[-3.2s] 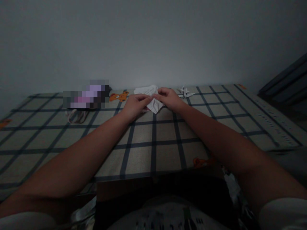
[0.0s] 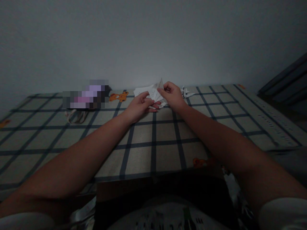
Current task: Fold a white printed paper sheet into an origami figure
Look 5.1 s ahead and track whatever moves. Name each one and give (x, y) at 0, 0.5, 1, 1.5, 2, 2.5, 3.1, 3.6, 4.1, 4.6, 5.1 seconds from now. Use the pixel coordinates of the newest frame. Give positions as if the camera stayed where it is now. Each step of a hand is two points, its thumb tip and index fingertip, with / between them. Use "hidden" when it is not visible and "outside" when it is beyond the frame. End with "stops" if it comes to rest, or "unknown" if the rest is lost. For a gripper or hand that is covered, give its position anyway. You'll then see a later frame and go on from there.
folded white origami paper: (156, 93) (154, 95) (155, 97) (153, 103) (153, 105) (152, 98) (152, 101) (152, 97) (154, 99) (156, 99) (157, 99)
left hand: (156, 102)/(156, 97) (157, 103)/(155, 98) (153, 95)/(152, 92) (152, 97)/(150, 98) (154, 99)/(152, 98) (151, 95)/(148, 89) (152, 97)/(148, 89) (152, 95)/(151, 94) (154, 99)/(153, 99) (159, 102)/(154, 110) (157, 102)/(152, 109)
right hand: (157, 89)/(163, 92) (154, 93)/(161, 94) (154, 95)/(156, 95) (153, 94)/(158, 97) (153, 93)/(160, 97) (152, 95)/(156, 94) (153, 97)/(154, 90) (153, 95)/(158, 94) (153, 94)/(158, 98) (153, 91)/(155, 96) (160, 83)/(158, 93)

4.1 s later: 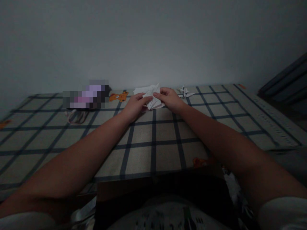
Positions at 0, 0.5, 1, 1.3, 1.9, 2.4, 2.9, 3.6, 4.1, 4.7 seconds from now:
left hand: (154, 99)/(153, 99) (159, 102)/(154, 109) (157, 102)/(152, 109) (153, 98)/(148, 103) (146, 97)/(141, 102) (150, 97)/(149, 100) (151, 99)/(148, 103) (152, 97)/(152, 101) (151, 99)/(149, 104) (151, 97)/(150, 100)
right hand: (152, 94)/(158, 98) (153, 91)/(155, 96) (160, 82)/(158, 93) (160, 83)/(157, 80) (151, 100)/(147, 93) (152, 98)/(151, 97) (152, 97)/(154, 98) (153, 95)/(154, 97) (152, 96)/(153, 96) (153, 89)/(154, 93)

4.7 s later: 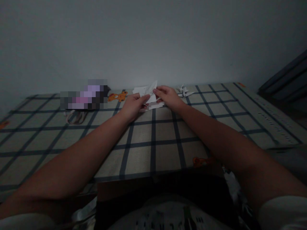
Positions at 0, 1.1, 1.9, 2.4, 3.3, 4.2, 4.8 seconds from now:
right hand: (152, 89)/(154, 92) (153, 91)/(157, 97) (151, 93)/(155, 100) (153, 93)/(155, 98) (155, 99)/(153, 100) (153, 94)/(154, 97) (152, 96)/(153, 99)

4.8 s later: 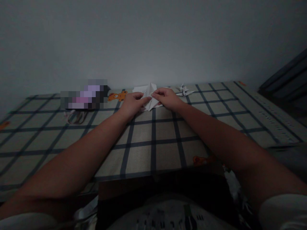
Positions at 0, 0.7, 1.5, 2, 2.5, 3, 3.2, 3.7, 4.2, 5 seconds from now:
left hand: (151, 99)/(149, 102) (151, 95)/(148, 99) (151, 95)/(149, 95) (145, 91)/(142, 94) (142, 88)/(140, 95) (146, 92)/(144, 93) (147, 93)/(146, 94) (151, 96)/(150, 95) stops
right hand: (152, 95)/(152, 98) (151, 97)/(155, 100) (150, 100)/(156, 104) (150, 97)/(153, 102) (153, 95)/(155, 99) (151, 98)/(149, 88) (151, 101)/(148, 96) (152, 97)/(151, 97) (152, 99)/(150, 97) (152, 94)/(152, 93)

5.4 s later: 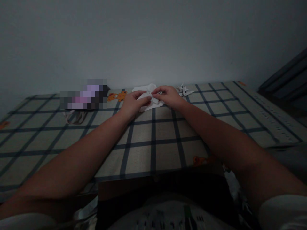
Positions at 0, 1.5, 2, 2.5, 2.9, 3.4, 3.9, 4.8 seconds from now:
left hand: (152, 97)/(150, 95) (153, 101)/(148, 102) (153, 102)/(151, 103) (153, 101)/(152, 101) (152, 99)/(151, 100) (153, 100)/(152, 101) (152, 98)/(150, 104) (152, 97)/(150, 99)
right hand: (153, 96)/(152, 95) (154, 98)/(152, 93) (155, 98)/(153, 96) (155, 94)/(154, 91) (153, 95)/(153, 93) (153, 95)/(154, 96) (153, 94)/(158, 98) (151, 94)/(156, 99)

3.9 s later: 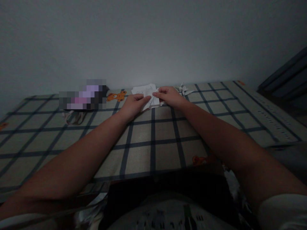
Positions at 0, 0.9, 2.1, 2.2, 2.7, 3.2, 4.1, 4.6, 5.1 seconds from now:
folded white origami paper: (151, 98) (149, 97) (146, 92) (147, 92) (149, 100) (147, 100) (148, 98) (150, 102) (153, 101)
left hand: (152, 98)/(149, 104) (151, 97)/(149, 99) (151, 96)/(150, 94) (150, 96)/(148, 92) (149, 96)/(147, 88) (145, 95)/(143, 87) (147, 96)/(147, 91) (149, 98)/(149, 92) (148, 96)/(151, 91)
right hand: (153, 94)/(158, 98) (151, 94)/(155, 99) (152, 97)/(155, 96) (154, 96)/(155, 95) (156, 95)/(152, 94) (152, 104)/(147, 95) (152, 99)/(151, 98) (154, 101)/(147, 101) (153, 100)/(149, 98)

